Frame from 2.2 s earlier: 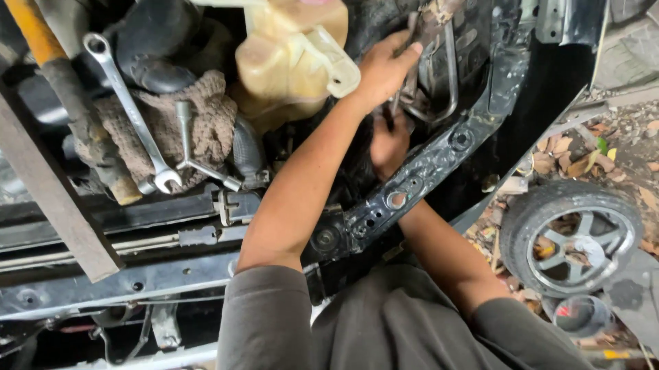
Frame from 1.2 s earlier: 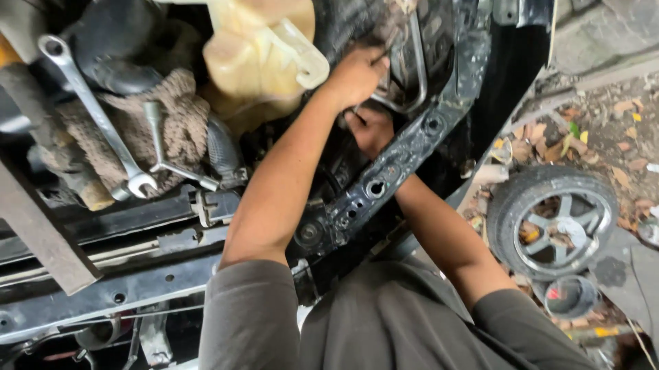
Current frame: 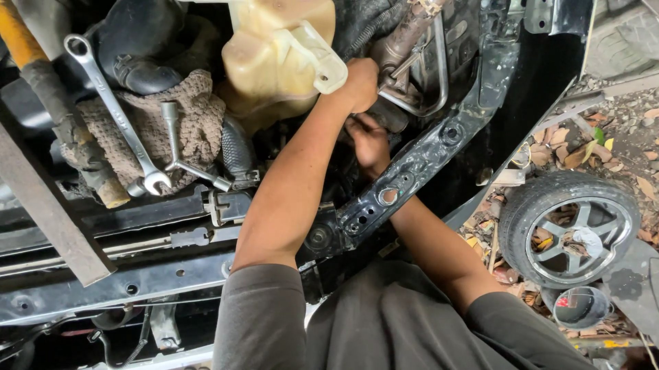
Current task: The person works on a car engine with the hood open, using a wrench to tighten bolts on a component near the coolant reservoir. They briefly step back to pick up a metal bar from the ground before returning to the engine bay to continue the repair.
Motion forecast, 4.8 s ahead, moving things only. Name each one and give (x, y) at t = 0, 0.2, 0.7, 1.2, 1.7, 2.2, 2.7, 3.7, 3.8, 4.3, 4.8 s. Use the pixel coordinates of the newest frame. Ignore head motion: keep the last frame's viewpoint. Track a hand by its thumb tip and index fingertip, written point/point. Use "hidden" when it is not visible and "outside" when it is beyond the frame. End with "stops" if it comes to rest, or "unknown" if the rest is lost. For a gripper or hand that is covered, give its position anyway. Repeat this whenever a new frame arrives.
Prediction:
sliding T-bar socket wrench: (391, 77) (394, 77) (386, 80) (393, 84) (390, 81) (390, 81) (387, 80) (394, 88) (389, 93) (391, 83) (397, 80)
left hand: (369, 88)/(368, 87) (379, 74)/(377, 75) (359, 86)/(358, 83) (365, 91)/(362, 84) (353, 92)/(355, 88) (354, 86)/(353, 74) (358, 45)/(352, 23) (388, 51)/(394, 40) (402, 63)/(416, 44) (373, 87)/(374, 85) (372, 84)/(374, 84)
right hand: (349, 125)/(346, 115) (337, 135)/(337, 118) (328, 110)/(326, 101) (346, 107)/(344, 96) (379, 111)/(375, 98) (392, 100)/(401, 66) (377, 114)/(402, 82) (391, 131)/(388, 132) (370, 132)/(367, 127) (339, 146)/(335, 141) (340, 147)/(334, 136)

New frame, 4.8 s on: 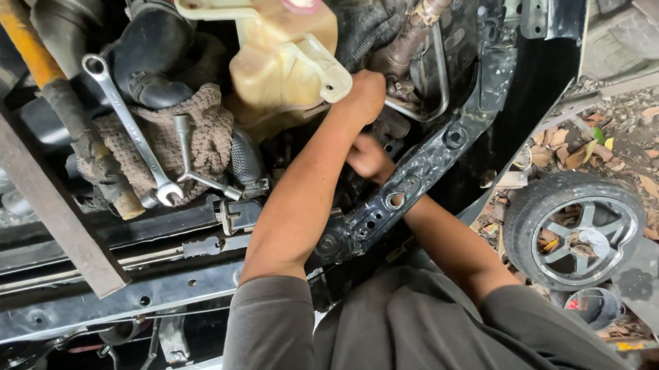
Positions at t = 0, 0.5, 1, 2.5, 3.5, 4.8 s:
left hand: (370, 92)/(372, 92) (360, 99)/(366, 93) (357, 107)/(364, 99) (364, 92)/(364, 93) (375, 87)/(372, 86) (416, 77)/(422, 42)
right hand: (341, 154)/(335, 144) (559, 230)/(532, 228) (525, 198)/(512, 209) (384, 114)/(404, 75) (358, 129)/(403, 98) (350, 141)/(353, 127)

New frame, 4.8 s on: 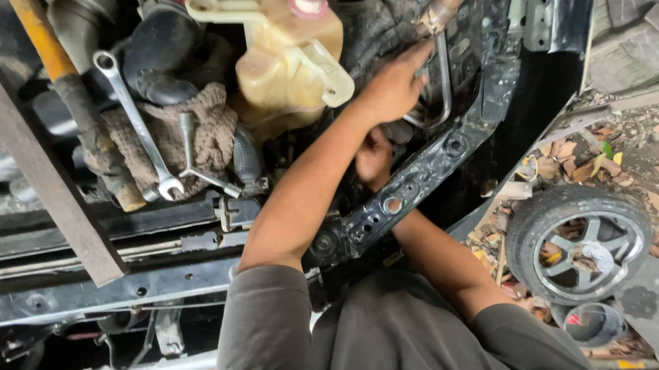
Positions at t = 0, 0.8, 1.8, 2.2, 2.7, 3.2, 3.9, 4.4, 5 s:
sliding T-bar socket wrench: (403, 92) (411, 91) (402, 90) (398, 86) (396, 88) (394, 93) (384, 92) (394, 93) (392, 90)
left hand: (421, 75)/(429, 39) (427, 87)/(443, 60) (371, 87)/(375, 72) (373, 102)/(372, 85) (360, 103)/(362, 96) (360, 107)/(363, 103) (361, 90)/(360, 89) (386, 57)/(387, 40) (451, 27)/outside
right hand: (352, 137)/(355, 123) (390, 117)/(389, 108) (444, 73)/(422, 76) (429, 58)/(411, 59) (423, 72)/(412, 79) (422, 88)/(414, 86) (378, 110)/(398, 79) (379, 119)/(403, 90) (364, 113)/(393, 94)

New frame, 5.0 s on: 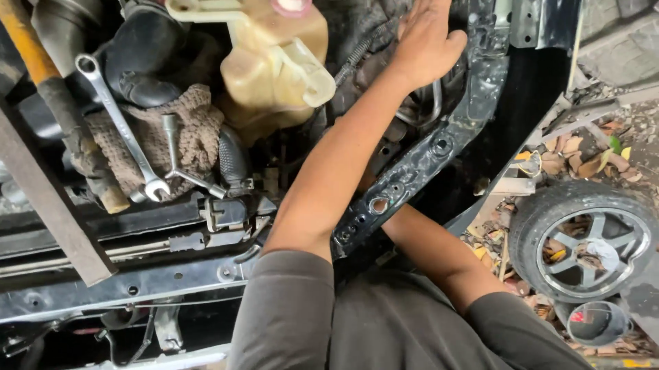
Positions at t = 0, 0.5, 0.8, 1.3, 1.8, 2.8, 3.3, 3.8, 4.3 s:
left hand: (450, 28)/outside (379, 88)/(386, 78) (357, 104)/(365, 96) (363, 81)/(368, 74) (358, 108)/(356, 104) (376, 124)/(367, 115) (366, 116)/(366, 106) (338, 117)/(343, 114) (351, 104)/(350, 100)
right hand: (360, 116)/(391, 97) (382, 128)/(382, 108) (377, 144)/(376, 134) (324, 121)/(321, 108) (352, 110)/(348, 106) (409, 59)/(414, 40) (430, 49)/(433, 30) (382, 101)/(401, 69) (370, 104)/(393, 70)

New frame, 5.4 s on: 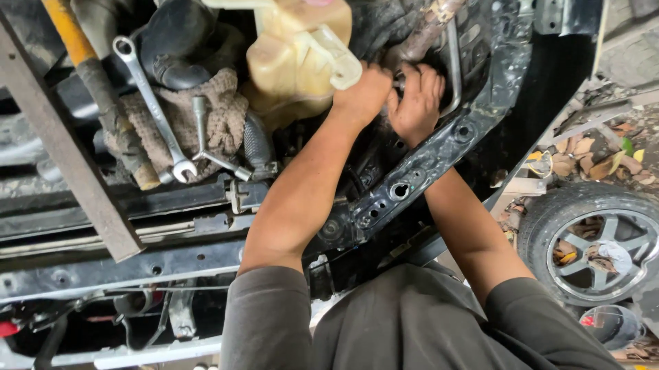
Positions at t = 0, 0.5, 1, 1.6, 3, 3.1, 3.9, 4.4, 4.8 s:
sliding T-bar socket wrench: (396, 81) (390, 89) (396, 85) (401, 80) (374, 87) (368, 89) (383, 86) (379, 90) (400, 77)
left hand: (378, 88)/(377, 84) (369, 73)/(358, 35) (386, 82)/(358, 52) (392, 64)/(351, 53) (374, 53)/(377, 45) (365, 51)/(363, 44) (392, 65)/(392, 57) (372, 89)/(371, 85) (359, 110)/(358, 101)
right hand: (386, 89)/(403, 64) (385, 98)/(398, 72) (394, 96)/(406, 71) (414, 107)/(412, 79) (371, 133)/(363, 127) (363, 143)/(358, 131) (349, 120)/(349, 119) (348, 118)/(343, 109) (372, 112)/(366, 104)

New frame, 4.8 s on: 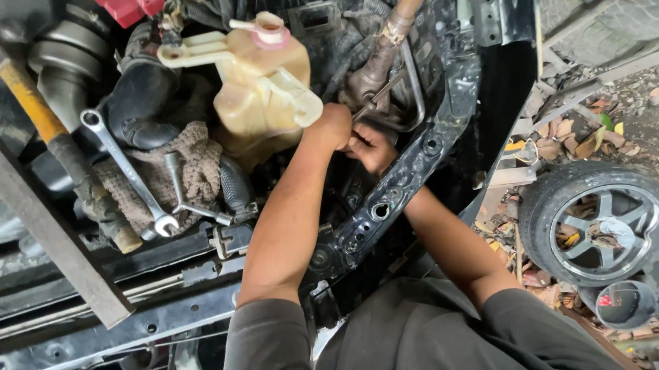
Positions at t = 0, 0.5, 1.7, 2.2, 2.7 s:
sliding T-bar socket wrench: (371, 104) (354, 113) (368, 113) (365, 101) (355, 105)
left hand: (339, 139)/(337, 131) (336, 123)/(337, 124) (350, 78)/(342, 50) (353, 84)/(333, 58) (347, 86)/(337, 58)
right hand: (351, 139)/(344, 133) (352, 123)/(361, 90) (354, 112)/(367, 94) (356, 111)/(369, 86) (359, 125)/(368, 101)

